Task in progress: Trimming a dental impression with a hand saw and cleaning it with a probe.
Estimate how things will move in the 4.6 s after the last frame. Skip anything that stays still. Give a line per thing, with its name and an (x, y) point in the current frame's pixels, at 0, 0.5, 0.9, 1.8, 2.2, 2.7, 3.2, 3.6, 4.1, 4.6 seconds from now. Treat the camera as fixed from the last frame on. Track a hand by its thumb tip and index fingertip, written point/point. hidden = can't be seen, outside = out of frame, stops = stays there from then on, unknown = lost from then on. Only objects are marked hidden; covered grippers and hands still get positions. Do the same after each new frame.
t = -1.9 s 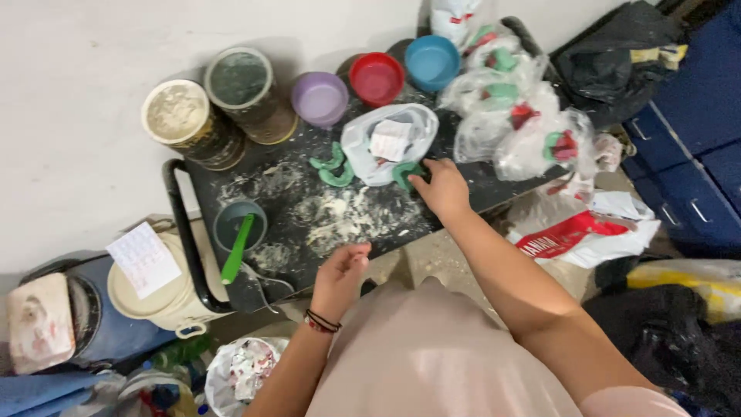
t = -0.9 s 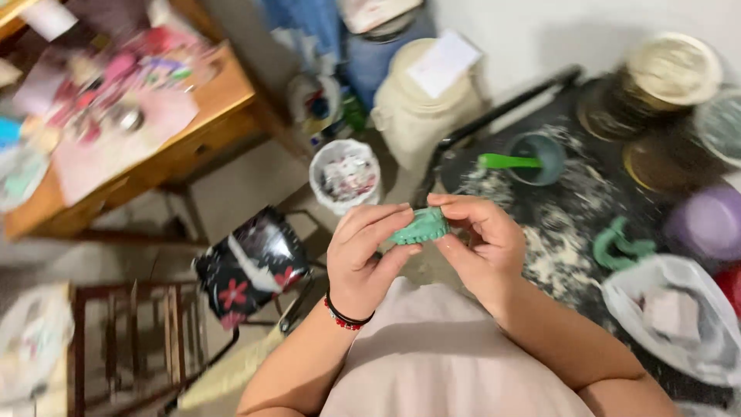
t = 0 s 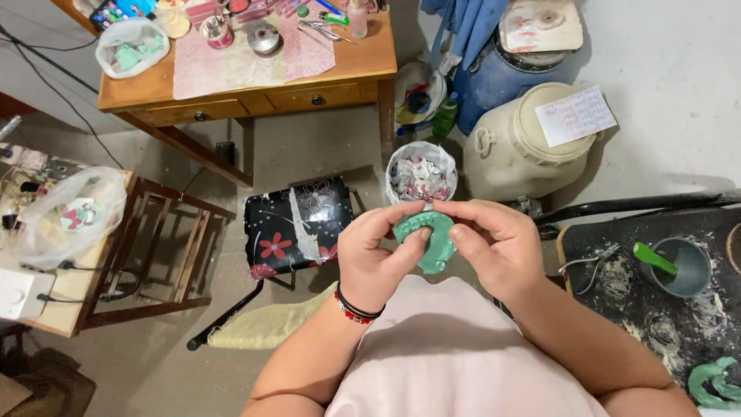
green dental impression cast: (426, 237) (339, 197) (308, 197) (299, 91) (301, 63) (274, 46) (278, 64) (280, 70) (282, 95) (297, 110)
white-framed hand saw: hidden hidden hidden hidden hidden hidden hidden hidden (322, 100) (390, 106)
wooden tool drawer: (315, 97) (315, 97) (315, 97) (312, 93) (315, 117) stops
yellow and green utility knife: hidden hidden hidden hidden (331, 107) (324, 103) (306, 115) stops
left hand: (427, 229)/(420, 203) (378, 210)/(371, 187) (341, 216)/(335, 201) (339, 160)/(328, 159) (348, 137)/(339, 134) (340, 128)/(321, 128) (350, 146)/(315, 134) (348, 151)/(316, 144) (347, 168)/(315, 156) (349, 169)/(314, 135)
right hand: (452, 222)/(437, 209) (389, 210)/(381, 190) (391, 157)/(388, 144) (317, 120)/(313, 104) (328, 170)/(316, 151) (333, 107)/(332, 112) (304, 117)/(308, 111) (332, 113)/(332, 106) (336, 117)/(338, 102) (419, 136)/(408, 118)

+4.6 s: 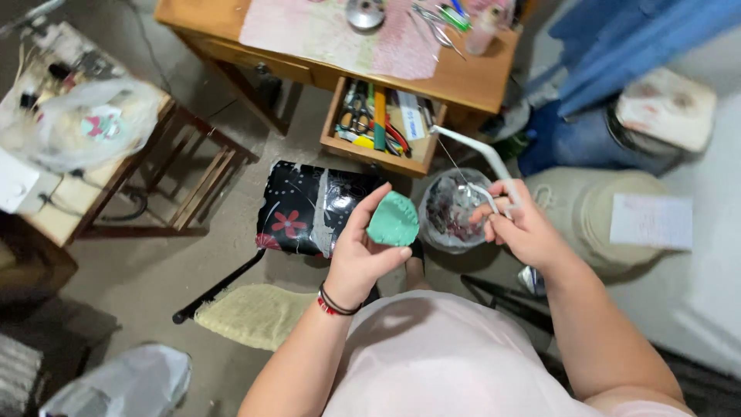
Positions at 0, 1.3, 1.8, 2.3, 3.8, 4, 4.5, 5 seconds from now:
green dental impression cast: (393, 220) (734, 339) outside outside outside (740, 221) outside outside
white-framed hand saw: (477, 171) outside outside outside outside outside stops
left hand: (411, 254)/(385, 191) (702, 359)/outside outside outside (720, 249)/outside (717, 240)/outside (733, 249)/outside (740, 253)/outside
right hand: (496, 221)/(492, 194) outside outside/(739, 402) (737, 371)/(727, 351) (719, 357)/(726, 332) (710, 355)/(714, 332) (708, 360)/(716, 336) (705, 361)/(709, 338)

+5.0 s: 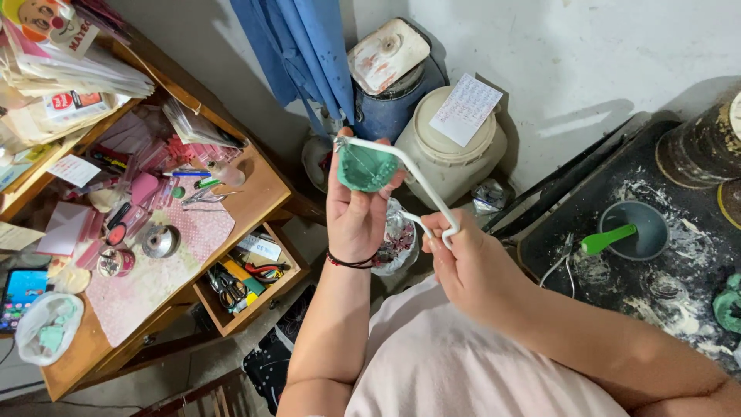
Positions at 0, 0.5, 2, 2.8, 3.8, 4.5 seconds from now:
green dental impression cast: (366, 166) (369, 168) (383, 168) (383, 166) (379, 157) (373, 158)
left hand: (360, 193)/(343, 134) (363, 194)/(345, 135) (376, 191)/(363, 133) (369, 186)/(358, 129) (369, 181)/(356, 126) (366, 179)/(346, 128)

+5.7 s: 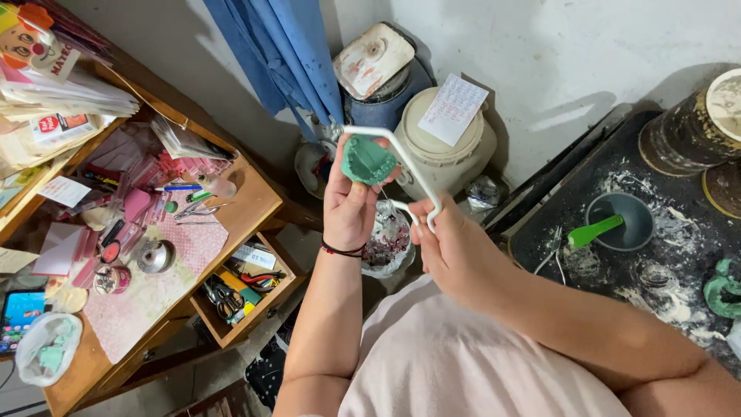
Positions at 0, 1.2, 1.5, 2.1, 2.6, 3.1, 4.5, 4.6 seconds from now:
green dental impression cast: (368, 160) (357, 166) (333, 184) (336, 205) (272, 273) (231, 369) (158, 361) (151, 360)
white-framed hand saw: (394, 175) (389, 166) (381, 148) (389, 138) (348, 199) (254, 273) hidden hidden
left hand: (358, 181)/(344, 130) (353, 188)/(333, 140) (327, 208)/(312, 159) (338, 226)/(324, 185) (294, 280)/(251, 264) (250, 365)/(217, 371) (175, 362)/(145, 366) (170, 360)/(139, 365)
right hand: (427, 226)/(415, 212) (426, 213)/(415, 201) (430, 196)/(422, 183) (416, 171)/(424, 159) (375, 213)/(373, 199) (283, 278)/(276, 264) (199, 192)/(203, 190) (201, 196)/(203, 191)

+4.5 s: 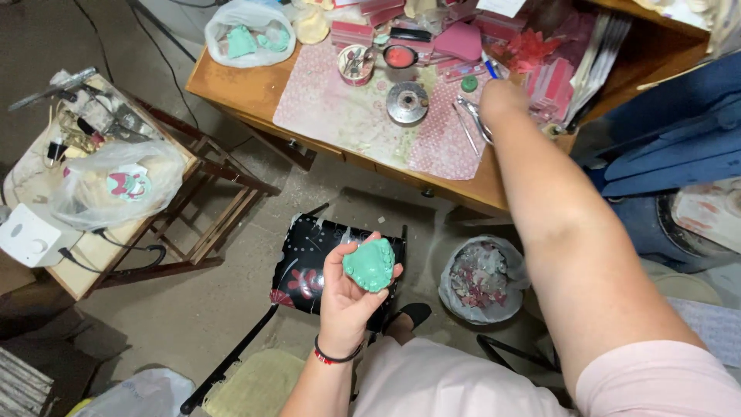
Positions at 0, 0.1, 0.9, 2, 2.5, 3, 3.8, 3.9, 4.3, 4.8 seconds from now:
green dental impression cast: (370, 265) (370, 258) (393, 262) outside outside outside outside outside outside outside
thin metal dental probe: (465, 129) (465, 129) (483, 89) outside outside outside outside outside outside outside
left hand: (384, 291)/(357, 251) (384, 286)/(355, 244) (408, 300)/(383, 237) outside outside outside outside outside outside outside
right hand: (496, 101)/(494, 99) (492, 107)/(495, 100) (496, 107)/(504, 105) outside outside outside outside outside outside outside

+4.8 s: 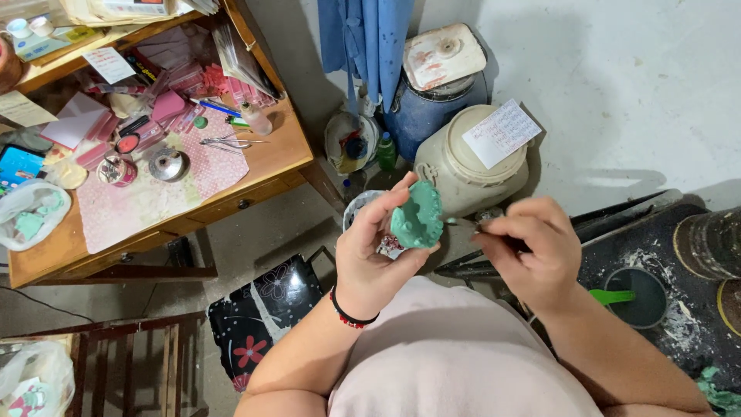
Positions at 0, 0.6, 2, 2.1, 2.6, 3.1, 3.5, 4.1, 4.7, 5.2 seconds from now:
green dental impression cast: (417, 215) (424, 218) (428, 217) (428, 219) (419, 220) (366, 199) (344, 202) (332, 205) (329, 213) (340, 227)
thin metal dental probe: (467, 225) (461, 227) (460, 226) (460, 226) (484, 220) (444, 196) (413, 182) (401, 169) (398, 174) (378, 239)
left hand: (439, 241)/(409, 192) (439, 244)/(420, 198) (433, 237)/(426, 199) (433, 241)/(423, 200) (439, 253)/(409, 194) (379, 221)/(354, 181) (359, 221)/(333, 186) (346, 221)/(321, 189) (336, 241)/(320, 191) (357, 262)/(322, 196)
right hand: (482, 226)/(485, 225) (477, 223)/(477, 225) (479, 222)/(475, 223) (475, 222)/(473, 226) (489, 227)/(494, 219) (454, 206)/(436, 191) (425, 190)/(406, 173) (389, 170)/(418, 180) (402, 189)/(389, 170) (389, 235)/(398, 250)

